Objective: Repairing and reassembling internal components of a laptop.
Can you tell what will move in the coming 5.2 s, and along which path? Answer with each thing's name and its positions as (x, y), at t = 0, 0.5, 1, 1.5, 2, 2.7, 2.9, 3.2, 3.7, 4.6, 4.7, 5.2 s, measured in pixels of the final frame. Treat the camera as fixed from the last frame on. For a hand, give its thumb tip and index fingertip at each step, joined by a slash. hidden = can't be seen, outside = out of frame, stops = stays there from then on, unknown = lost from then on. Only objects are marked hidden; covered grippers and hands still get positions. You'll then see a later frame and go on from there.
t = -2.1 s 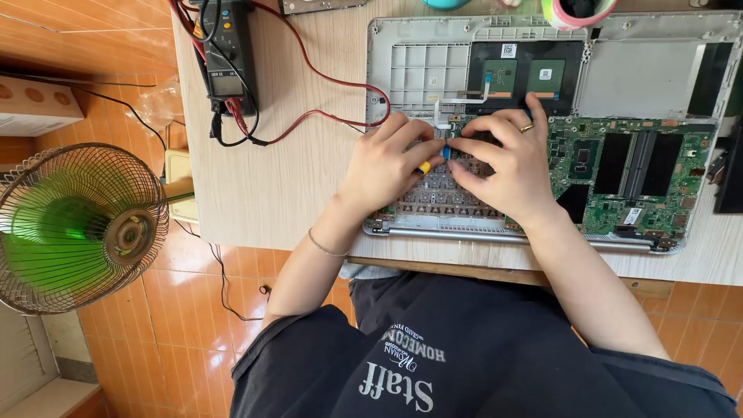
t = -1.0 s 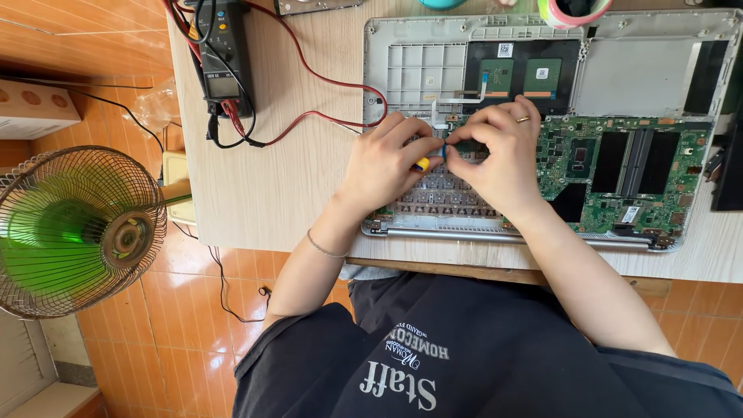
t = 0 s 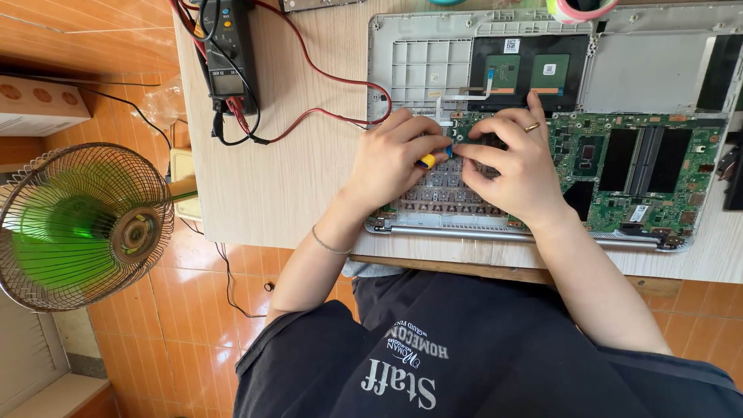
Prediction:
yellow and blue screwdriver: (427, 160) (423, 162) (332, 211) (326, 176) (331, 181) stops
left hand: (445, 157)/(446, 142) (441, 165)/(441, 141) (367, 210)/(358, 193) (361, 185)/(356, 164) (293, 73)/(291, 76) (340, 42)/(316, 13) (344, 37)/(334, 20) (356, 54)/(339, 12) (340, 115)/(326, 55) (364, 145)/(354, 109) (371, 147)/(366, 113) (385, 144)/(381, 115)
right hand: (468, 161)/(460, 154) (456, 164)/(459, 159) (461, 162)/(459, 163) (479, 224)/(472, 211) (478, 255)/(465, 229) (491, 283)/(473, 245) (494, 292)/(476, 251) (491, 304)/(473, 263) (621, 267)/(617, 249) (733, 156)/(736, 145) (721, 165)/(720, 159) (701, 192)/(708, 170)

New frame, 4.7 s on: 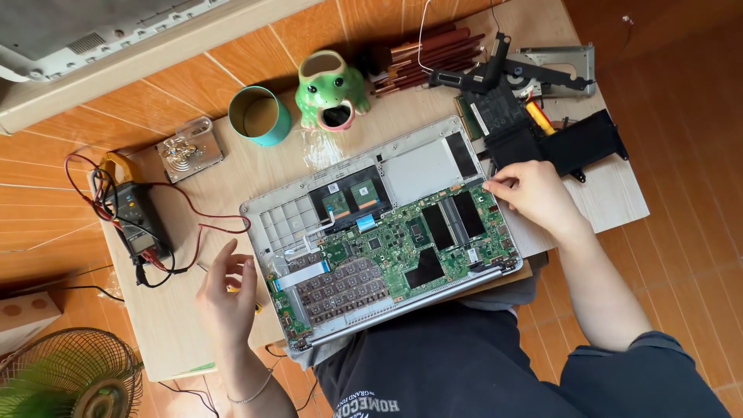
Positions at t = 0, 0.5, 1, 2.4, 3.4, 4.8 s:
black L-shaped speaker with white wire: (467, 82) (467, 82) (467, 82) (467, 82) (444, 95) (427, 80)
left hand: (248, 262)/(235, 242) (260, 256)/(248, 239) (262, 256)/(251, 240) (272, 246)/(263, 230) (267, 253)/(260, 239) (416, 70)/(435, 75)
right hand: (487, 184)/(490, 180) (491, 205)/(489, 189) (569, 151)/(571, 137) (518, 118)/(524, 112) (478, 122)/(462, 106) (561, 84)/(560, 60)

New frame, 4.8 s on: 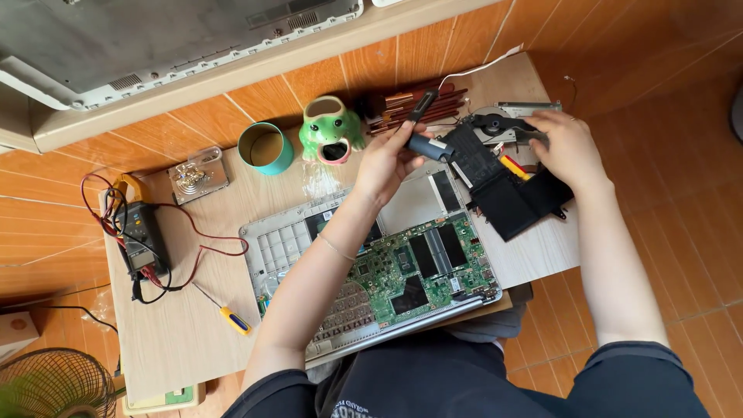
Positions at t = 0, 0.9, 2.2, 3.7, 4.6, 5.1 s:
black L-shaped speaker with white wire: (416, 130) (405, 109) (254, 234) (238, 221) (224, 207) (228, 206)
long black speaker with black wire: (511, 124) (514, 83) (429, 167) (398, 167) (373, 174) (373, 174)
left hand: (406, 121)/(423, 126) (395, 104)/(412, 105) (245, 240)/(258, 221) (226, 236)/(227, 215) (238, 234)/(211, 212) (195, 252)/(181, 217)
right hand: (534, 137)/(532, 118) (542, 98)/(542, 86) (478, 154)/(468, 150) (484, 151)/(458, 139) (511, 163)/(500, 122) (511, 172)/(547, 135)

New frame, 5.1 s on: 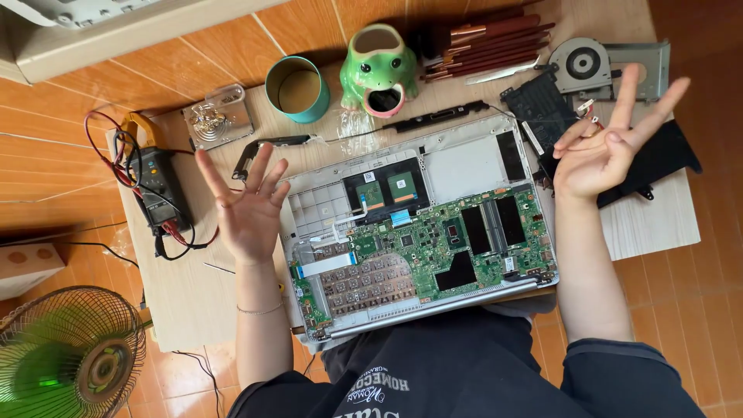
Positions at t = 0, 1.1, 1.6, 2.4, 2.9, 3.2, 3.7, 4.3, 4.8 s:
black L-shaped laptop battery: (569, 145) (583, 182) (582, 199) (472, 302) (400, 265) (415, 280) (452, 271) (488, 239) (487, 228)
red-handled makeup brush: hidden hidden hidden hidden hidden hidden hidden outside (444, 320)
left hand: (225, 196)/(204, 150) (228, 207)/(182, 166) (214, 200)/(179, 162) (328, 301)/(354, 204) (344, 214)/(361, 191) (393, 211)/(402, 185) (468, 58)/(473, 46) (514, 15)/outside (463, 232)/(454, 219)
right hand: (616, 133)/(676, 88) (601, 188)/(594, 206) (591, 195)/(597, 175) (516, 269)/(515, 269) (473, 256)/(475, 265) (477, 192)/(420, 201) (479, 195)/(404, 186) (495, 183)/(417, 180) (521, 144)/(422, 165)

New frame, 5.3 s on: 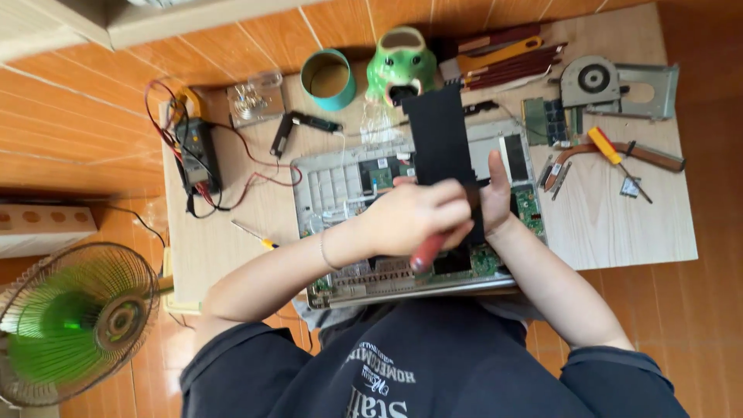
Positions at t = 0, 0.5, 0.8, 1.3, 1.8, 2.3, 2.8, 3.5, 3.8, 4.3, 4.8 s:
black L-shaped laptop battery: (445, 174) (446, 195) (447, 196) (454, 181) (455, 182) (450, 175) (426, 163) (429, 161) (435, 162) (394, 169) (400, 166)
red-handled makeup brush: (441, 232) (387, 238) (388, 215) (433, 250) (346, 217) (405, 229) (355, 195) (376, 207) (384, 189) (451, 170) (558, 145)
left hand: (461, 235)/(448, 226) (407, 242)/(392, 234) (410, 219)/(401, 215) (446, 241)/(450, 223) (353, 202)/(340, 217) (413, 227)/(426, 196) (382, 189)/(376, 200) (401, 213)/(402, 201) (403, 188)/(396, 182) (459, 171)/(460, 156) (556, 160)/(583, 132)
right hand: (503, 147)/(415, 155) (499, 151)/(414, 158) (497, 156)/(430, 154) (507, 147)/(432, 144) (505, 148)/(435, 140) (524, 150)/(432, 134) (483, 200)/(453, 169) (470, 164)/(437, 181) (468, 166)/(440, 178) (501, 155)/(442, 153) (488, 159)/(481, 148)

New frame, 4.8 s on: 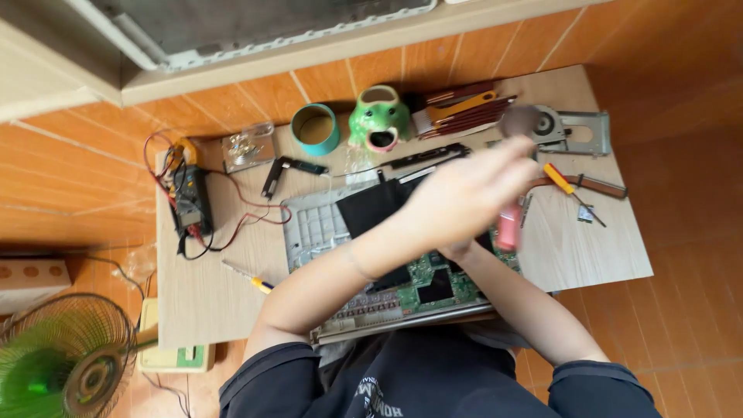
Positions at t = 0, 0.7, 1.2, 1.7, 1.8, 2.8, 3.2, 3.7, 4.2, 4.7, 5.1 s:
black L-shaped laptop battery: (383, 207) (396, 196) (389, 204) (369, 223) (364, 223) (311, 223) (326, 222) stops
red-handled makeup brush: (514, 180) (557, 242) (553, 238) stops
left hand: (513, 192)/(529, 169) (574, 252)/(575, 243) (325, 220)/(310, 197) (319, 247)/(326, 240) (310, 247)/(318, 240) (265, 238)/(274, 230) (284, 234)/(280, 221) stops
right hand: (463, 196)/(454, 186) (440, 190)/(415, 221) (440, 194)/(419, 216) (426, 213)/(393, 247) (446, 218)/(417, 247) (403, 204)/(396, 201) (411, 212)/(405, 206) (413, 221)/(407, 212) (423, 233)/(403, 213) (418, 241)/(402, 210) (413, 240)/(399, 211)

